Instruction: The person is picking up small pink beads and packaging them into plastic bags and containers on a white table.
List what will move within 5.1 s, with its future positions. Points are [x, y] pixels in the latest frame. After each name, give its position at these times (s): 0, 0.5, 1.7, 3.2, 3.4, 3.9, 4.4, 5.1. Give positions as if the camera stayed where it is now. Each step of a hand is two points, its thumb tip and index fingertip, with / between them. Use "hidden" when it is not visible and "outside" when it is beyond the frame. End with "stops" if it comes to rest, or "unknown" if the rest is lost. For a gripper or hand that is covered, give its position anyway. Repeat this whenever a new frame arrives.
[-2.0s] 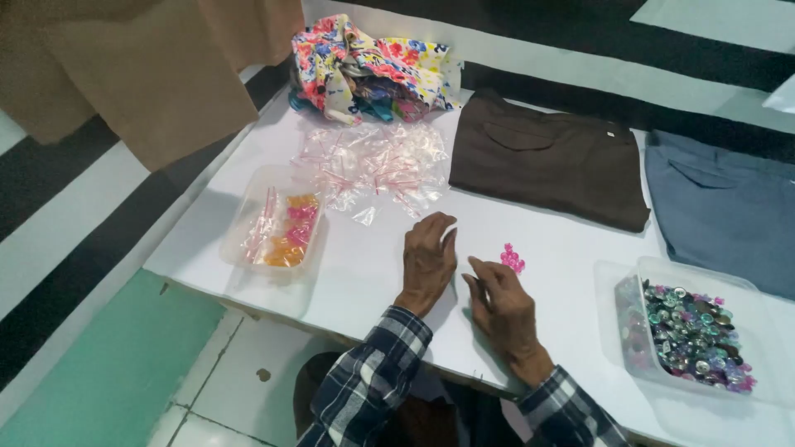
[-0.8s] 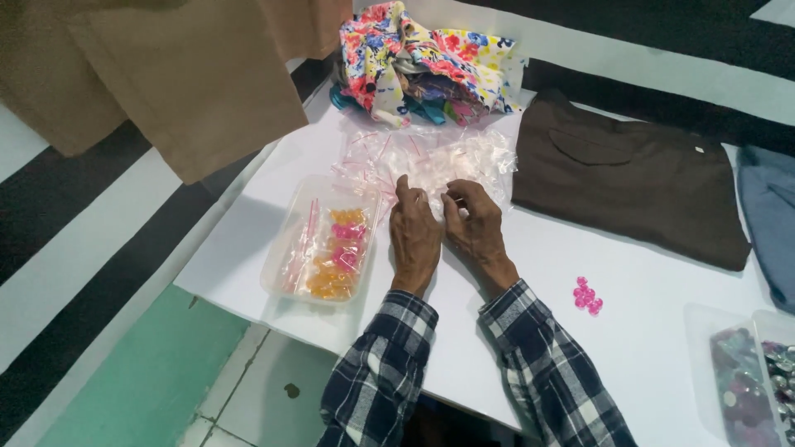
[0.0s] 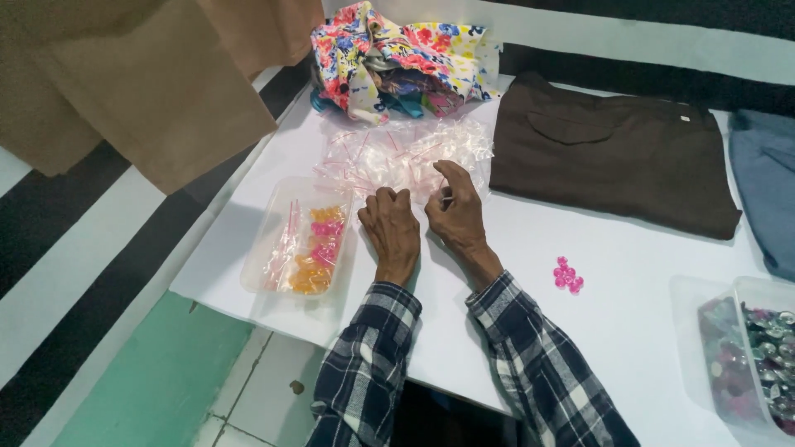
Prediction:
small clear zip bag: hidden [406, 184] [519, 266] [594, 364] [593, 364] [601, 375] [555, 347] [558, 317]
left hand: [402, 203]/[407, 196] [409, 187]/[411, 184] [537, 266]/[524, 255] [585, 381]/[603, 362] [578, 371]/[590, 366] [578, 395]/[576, 396] [543, 355]/[554, 350] [536, 326]/[541, 324]
right hand: [434, 197]/[433, 163] [430, 185]/[447, 155] [519, 266]/[513, 269] [611, 379]/[588, 371] [608, 386]/[586, 377] [628, 404]/[611, 378] [646, 345]/[633, 316] [590, 306]/[587, 286]

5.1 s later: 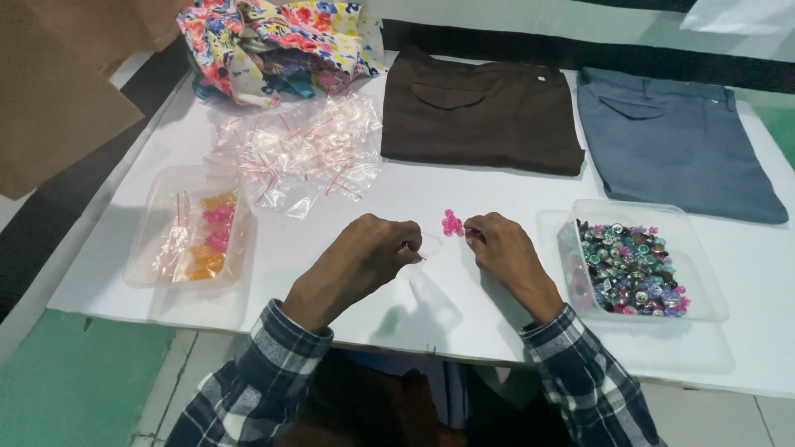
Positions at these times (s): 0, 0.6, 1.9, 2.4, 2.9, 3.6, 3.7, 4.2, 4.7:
small clear zip bag: [426, 248] [426, 238] [423, 242] [421, 241] [421, 241] [420, 246] [421, 249] [412, 234] [413, 237]
cluster of pink beads: [452, 223] [452, 223] [452, 223] [452, 223] [452, 223] [441, 232] [423, 254] [410, 245] [411, 246]
left hand: [409, 259]/[414, 257] [411, 249]/[411, 250] [414, 241]/[417, 238] [410, 240]/[415, 237] [411, 239]/[414, 238] [415, 237]/[417, 235] [418, 236]/[420, 232] [403, 226]/[406, 226] [408, 227]/[411, 225]
right hand: [470, 241]/[467, 225] [466, 237]/[464, 226] [463, 228]/[455, 216] [464, 243]/[462, 229] [467, 245]/[463, 232] [443, 232]/[437, 213] [441, 232]/[432, 215] [454, 226]/[446, 214] [451, 214]/[444, 197]

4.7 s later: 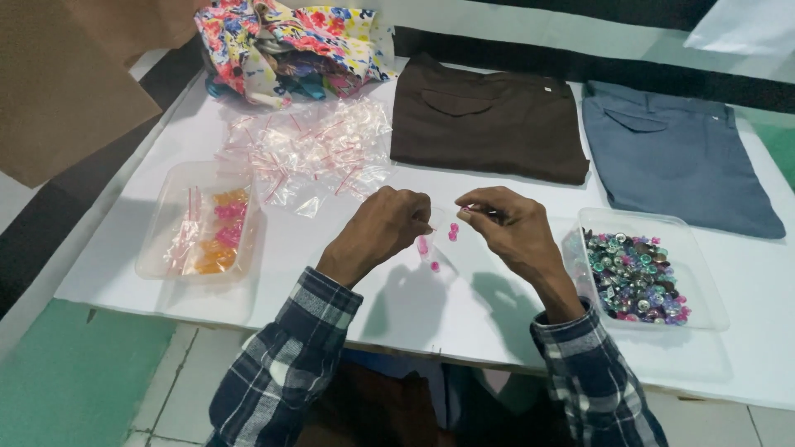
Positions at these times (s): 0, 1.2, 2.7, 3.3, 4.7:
small clear zip bag: [426, 237] [423, 243] [450, 267] [465, 309] [321, 275]
cluster of pink beads: [424, 246] [421, 249] [449, 278] [461, 316] [341, 286]
left hand: [421, 228]/[424, 226] [420, 229]/[421, 227] [439, 261]/[437, 253] [473, 303]/[445, 292] [311, 256]/[312, 247]
right hand: [464, 216]/[458, 199] [447, 214]/[439, 199] [447, 261]/[450, 241] [482, 297]/[473, 281] [353, 283]/[355, 263]

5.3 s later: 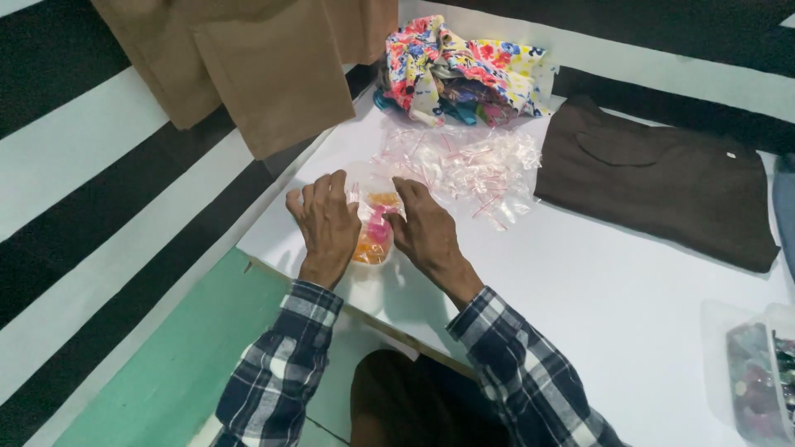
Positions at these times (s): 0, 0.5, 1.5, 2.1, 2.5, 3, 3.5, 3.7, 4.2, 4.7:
cluster of pink beads: [379, 228] [384, 211] [390, 227] stops
left hand: [352, 206]/[343, 177] [373, 221]/[371, 214] [793, 378]/outside outside outside outside outside/[790, 361] outside outside outside
right hand: [390, 214]/[396, 180] [386, 227]/[385, 224] outside outside outside outside outside outside outside outside

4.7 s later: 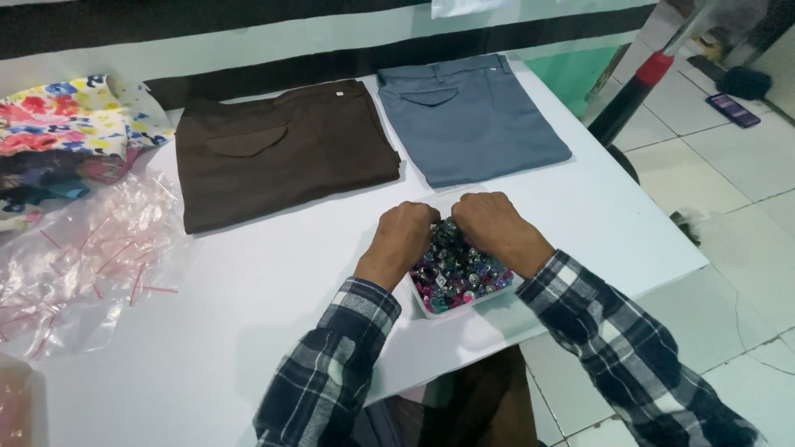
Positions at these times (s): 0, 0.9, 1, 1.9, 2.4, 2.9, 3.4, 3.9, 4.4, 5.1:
three pink beads: hidden [460, 221] [459, 222] [460, 216] [452, 208] [292, 257] [286, 271] [295, 271] [300, 269] [308, 268]
left hand: [420, 227]/[431, 226] [421, 241]/[422, 228] [421, 238]/[425, 228] [448, 214]/[456, 206] [449, 210]/[457, 199] [293, 263]/[285, 252] [290, 276]/[290, 270] [296, 279]/[294, 268] [371, 246]/[372, 235] [426, 244]/[438, 241]
right hand: [472, 227]/[469, 223] [467, 222]/[456, 218] [466, 223]/[457, 220] [457, 204]/[448, 213] [454, 208]/[445, 203] [292, 261]/[281, 246] [294, 274]/[282, 267] [299, 275]/[292, 268] [408, 234]/[395, 220] [468, 234]/[463, 225]

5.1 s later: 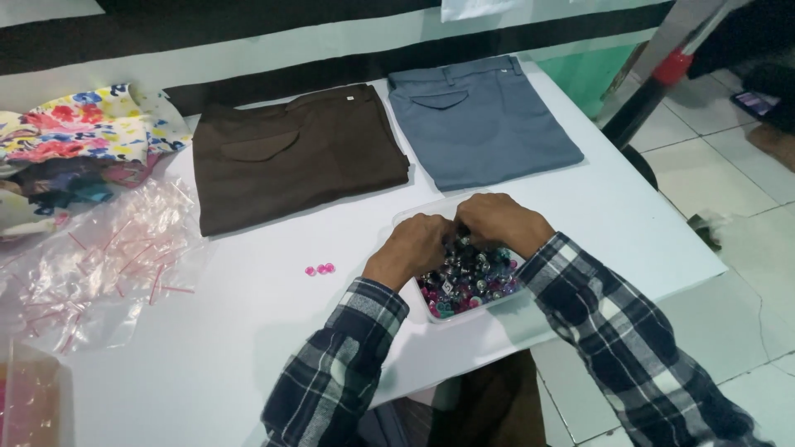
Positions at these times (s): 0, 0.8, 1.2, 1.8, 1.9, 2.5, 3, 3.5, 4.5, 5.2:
few pink beads: hidden hidden hidden hidden hidden hidden hidden [464, 219] [302, 278] [306, 291]
left hand: [433, 247]/[445, 244] [422, 234]/[435, 221] [411, 221]/[421, 217] [411, 233]/[426, 223] [407, 233]/[424, 223] [423, 223]/[431, 224] [439, 223]/[438, 226] [450, 221]/[456, 203] [301, 282]/[292, 270] [301, 299]/[303, 284]
right hand: [475, 237]/[471, 228] [481, 239]/[472, 230] [434, 241]/[436, 240] [453, 230]/[452, 218] [449, 229]/[451, 222] [463, 231]/[466, 226] [469, 224]/[461, 214] [478, 219]/[468, 204] [315, 283]/[308, 271] [314, 300]/[303, 285]

